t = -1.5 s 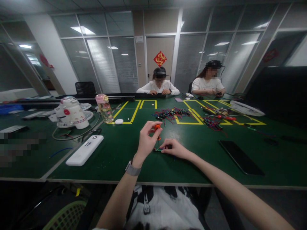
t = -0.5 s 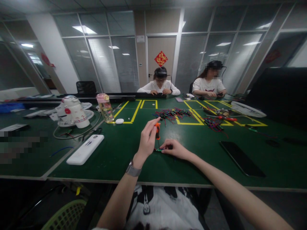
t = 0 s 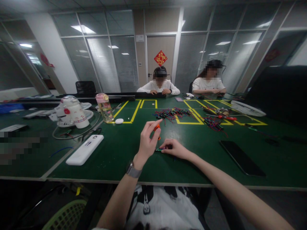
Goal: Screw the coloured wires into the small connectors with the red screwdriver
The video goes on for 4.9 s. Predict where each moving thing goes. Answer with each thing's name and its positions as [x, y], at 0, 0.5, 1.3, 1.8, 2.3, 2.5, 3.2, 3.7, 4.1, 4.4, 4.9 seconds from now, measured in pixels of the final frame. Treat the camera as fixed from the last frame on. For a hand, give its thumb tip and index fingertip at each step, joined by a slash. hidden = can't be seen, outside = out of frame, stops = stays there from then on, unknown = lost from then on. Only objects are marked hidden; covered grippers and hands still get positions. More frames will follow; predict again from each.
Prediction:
left hand: [159, 129]/[162, 121] [161, 129]/[163, 123] [161, 126]/[159, 127] [159, 129]/[159, 127] [159, 127]/[160, 126] [158, 127]/[161, 122] [164, 128]/[165, 125] [163, 127]/[168, 121] [163, 125]/[166, 121] [159, 123]/[164, 120] [161, 123]/[162, 120]

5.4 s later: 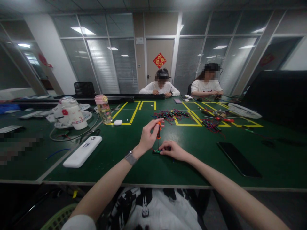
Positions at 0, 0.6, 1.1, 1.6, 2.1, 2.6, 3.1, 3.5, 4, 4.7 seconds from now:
left hand: [160, 125]/[165, 120] [155, 125]/[160, 119] [159, 126]/[159, 123] [157, 126]/[159, 119] [154, 126]/[158, 119] [160, 128]/[160, 123] [155, 127]/[159, 120] [158, 128]/[159, 122] [156, 128]/[160, 122] [154, 128]/[160, 122]

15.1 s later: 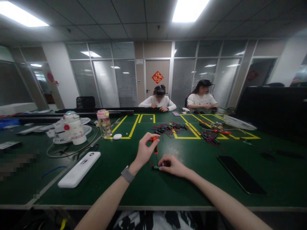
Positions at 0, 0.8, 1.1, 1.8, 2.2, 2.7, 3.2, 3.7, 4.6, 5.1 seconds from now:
right hand: [160, 169]/[159, 167] [160, 170]/[159, 167] [160, 169]/[159, 167] [160, 169]/[159, 167] [160, 169]/[159, 167] [160, 170]/[159, 167] [160, 169]/[159, 167] [159, 169]/[159, 167] [178, 161]/[174, 161] [225, 168]/[225, 157]

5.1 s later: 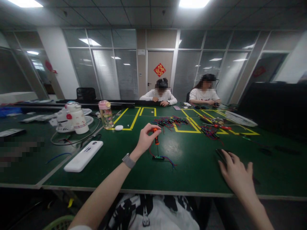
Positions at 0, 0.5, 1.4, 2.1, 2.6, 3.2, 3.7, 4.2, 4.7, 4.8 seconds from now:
right hand: [222, 161]/[222, 151] [215, 162]/[217, 152] [213, 167]/[214, 157] stops

